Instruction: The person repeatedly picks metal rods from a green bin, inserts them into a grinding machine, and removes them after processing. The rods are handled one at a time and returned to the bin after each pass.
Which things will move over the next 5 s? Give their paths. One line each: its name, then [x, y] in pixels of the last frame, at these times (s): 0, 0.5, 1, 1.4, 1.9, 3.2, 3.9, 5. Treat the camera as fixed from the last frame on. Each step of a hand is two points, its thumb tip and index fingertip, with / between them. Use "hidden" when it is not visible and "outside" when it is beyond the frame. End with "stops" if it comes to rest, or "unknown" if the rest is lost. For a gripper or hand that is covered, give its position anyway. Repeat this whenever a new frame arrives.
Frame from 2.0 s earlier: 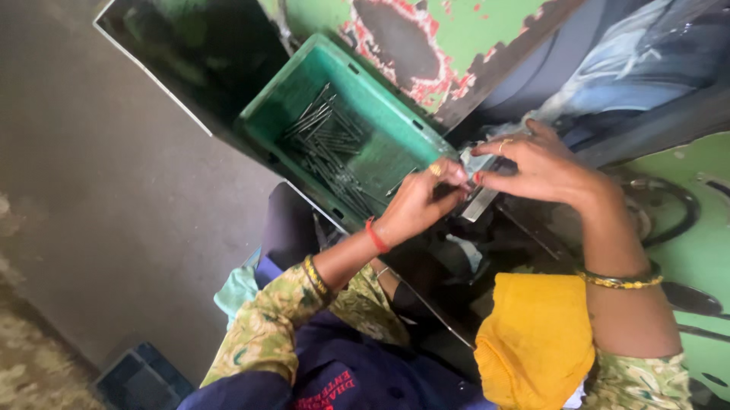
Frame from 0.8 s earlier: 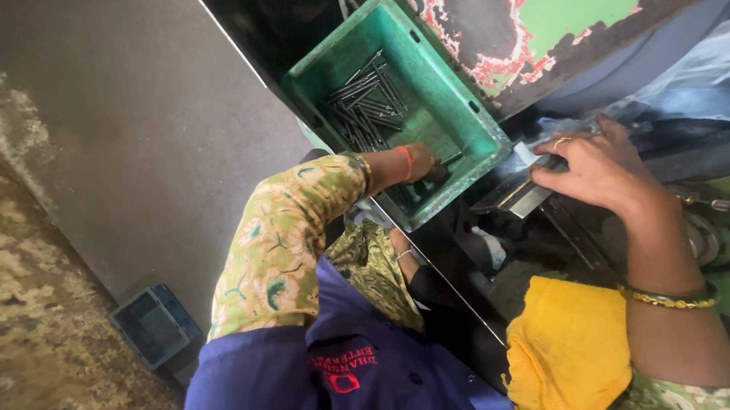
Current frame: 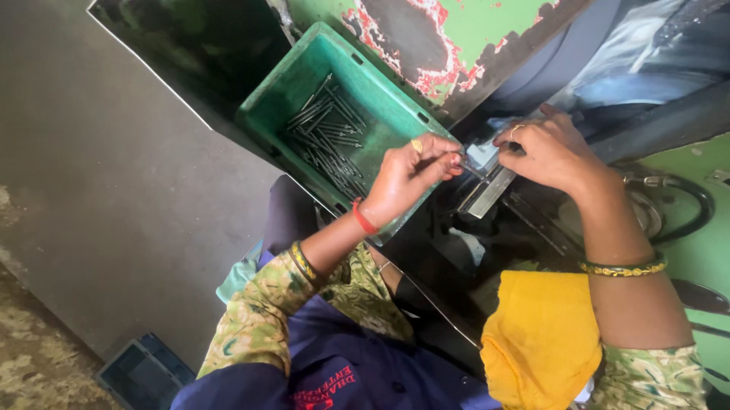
thin metal rod: [471, 170] [481, 187] [481, 190] hidden hidden hidden hidden hidden
thin metal rod: [406, 171] [406, 171] hidden hidden hidden [471, 186] [475, 190] [484, 186]
left hand: [449, 160]/[456, 150] [461, 196]/[475, 179] [431, 161]/[429, 152] [405, 166]/[406, 166] [390, 166]/[395, 159] [469, 197]/[478, 176] [455, 208]/[474, 185] [377, 187]/[384, 183]
right hand: [502, 155]/[500, 143] [504, 146]/[498, 139] [484, 184]/[487, 157] [483, 182]/[488, 154] [482, 180]/[488, 159] [485, 150]/[489, 145] [494, 145]/[498, 142] [493, 175]/[496, 149]

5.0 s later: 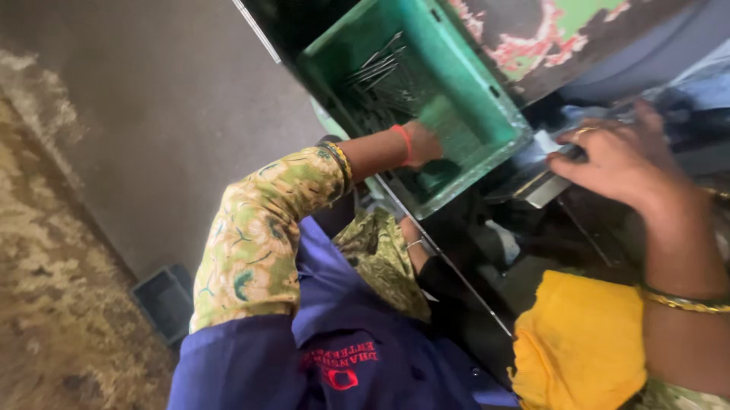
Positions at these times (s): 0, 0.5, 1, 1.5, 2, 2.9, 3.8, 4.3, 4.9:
thin metal rod: hidden hidden hidden hidden [513, 172] [531, 177] [554, 172] [553, 168] hidden
left hand: [419, 161]/[427, 158] [435, 142]/[436, 142] [434, 146]/[434, 145] [443, 145]/[445, 144] [524, 170]/[523, 156] [541, 163]/[543, 149] [434, 156]/[435, 154] [421, 165]/[424, 162] [450, 152]/[460, 135]
right hand: [553, 164]/[561, 137] [557, 162]/[565, 137] [571, 153]/[577, 133] [577, 146]/[580, 133] [582, 142]/[577, 135] [537, 183]/[547, 149] [559, 165]/[567, 141] [566, 156]/[572, 140] [576, 149]/[579, 138]

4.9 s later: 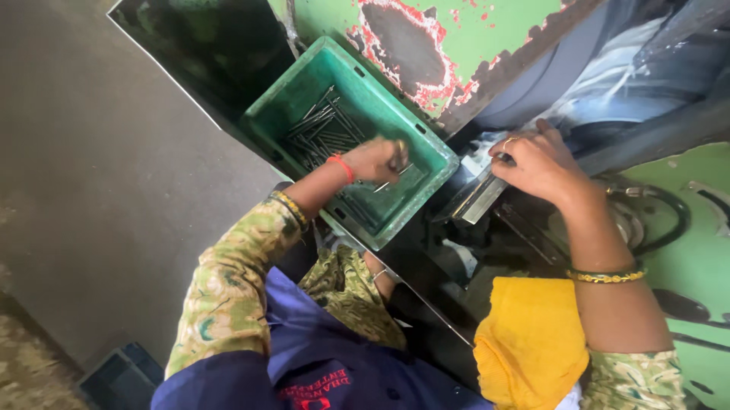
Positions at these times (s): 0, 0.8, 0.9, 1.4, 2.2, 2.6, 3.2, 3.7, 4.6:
thin metal rod: [394, 178] [474, 194] [472, 196] [464, 195] hidden hidden hidden hidden hidden
thin metal rod: hidden hidden hidden hidden hidden hidden hidden [430, 167] [467, 178]
left hand: [393, 181]/[400, 164] [470, 193]/[480, 178] [467, 196]/[478, 172] [455, 192]/[463, 164] [366, 196]/[365, 194] [370, 197]/[369, 196] [364, 197]/[365, 194] [414, 180]/[416, 177] [456, 181]/[461, 170]
right hand: [494, 166]/[496, 157] [499, 158]/[496, 151] [499, 154]/[494, 146] [464, 202]/[476, 182] [465, 201]/[471, 181] [468, 193]/[476, 174] [475, 182]/[481, 166] [482, 177]/[487, 165] [493, 163]/[491, 159]

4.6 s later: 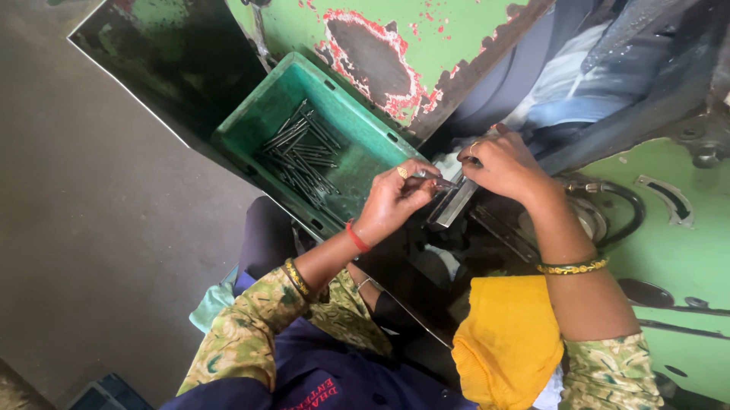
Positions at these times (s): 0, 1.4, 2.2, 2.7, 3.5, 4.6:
thin metal rod: hidden hidden hidden [372, 155] [433, 201] [442, 192]
left hand: [431, 186]/[435, 176] [362, 192]/[360, 179] [347, 198]/[352, 193] [364, 171]/[377, 143] [426, 209]/[433, 191] [420, 221]/[438, 198]
right hand: [466, 166]/[464, 162] [444, 195]/[451, 175] [458, 169]/[461, 153] [461, 166]/[462, 156] [462, 157]/[460, 151] [462, 158]/[457, 156]

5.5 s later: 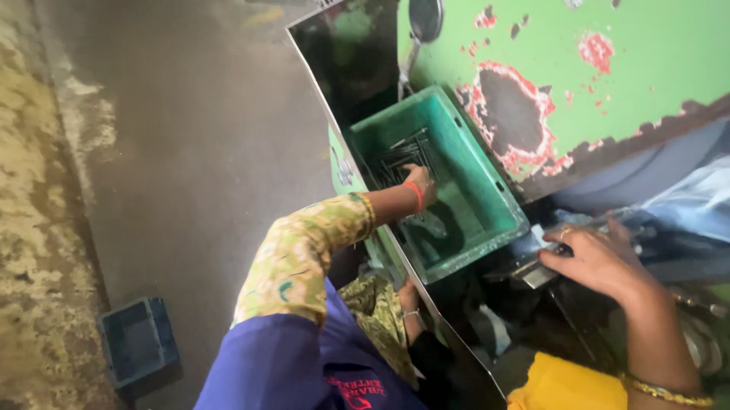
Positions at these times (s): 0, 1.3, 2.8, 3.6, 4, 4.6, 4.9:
thin metal rod: hidden [518, 233] [532, 263] hidden hidden hidden hidden
thin metal rod: hidden hidden hidden hidden [471, 226] [540, 261] [534, 265]
left hand: [427, 202]/[425, 191] [508, 247]/[527, 228] [455, 191]/[465, 187] [419, 213]/[416, 213] [472, 224]/[475, 210] [522, 268]/[542, 256] [526, 266]/[529, 251]
right hand: [541, 257]/[547, 238] [558, 233]/[559, 221] [544, 257]/[549, 237] [548, 251]/[554, 238] [549, 251]/[552, 243] [563, 239]/[555, 236] [550, 246]/[550, 233]

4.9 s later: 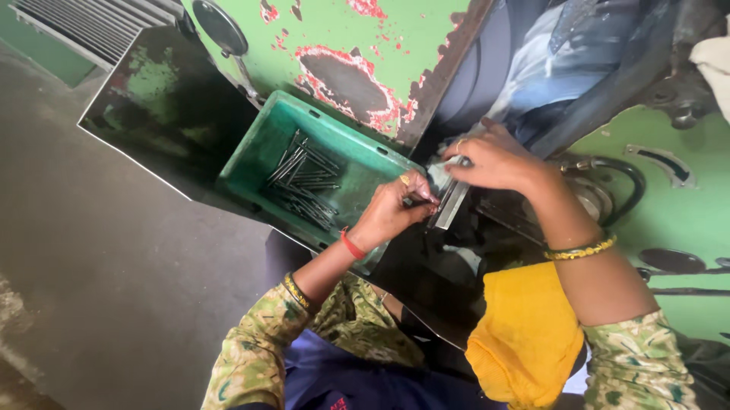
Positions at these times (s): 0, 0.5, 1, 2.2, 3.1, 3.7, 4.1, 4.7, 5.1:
thin metal rod: hidden hidden hidden hidden hidden hidden hidden [399, 205] [443, 199]
left hand: [435, 206]/[429, 192] [314, 176]/[309, 168] [314, 194]/[314, 192] [448, 194]/[445, 182] [421, 200]/[425, 178] [336, 180]/[334, 181] [347, 187]/[349, 182] [400, 205]/[404, 194] [437, 209]/[436, 199]
right hand: [449, 174]/[446, 160] [441, 202]/[445, 178] [441, 201]/[445, 176] [460, 172]/[461, 166] [437, 216]/[449, 190] [444, 202]/[455, 175] [451, 194]/[457, 168] [458, 180]/[463, 159] [461, 171]/[462, 158]

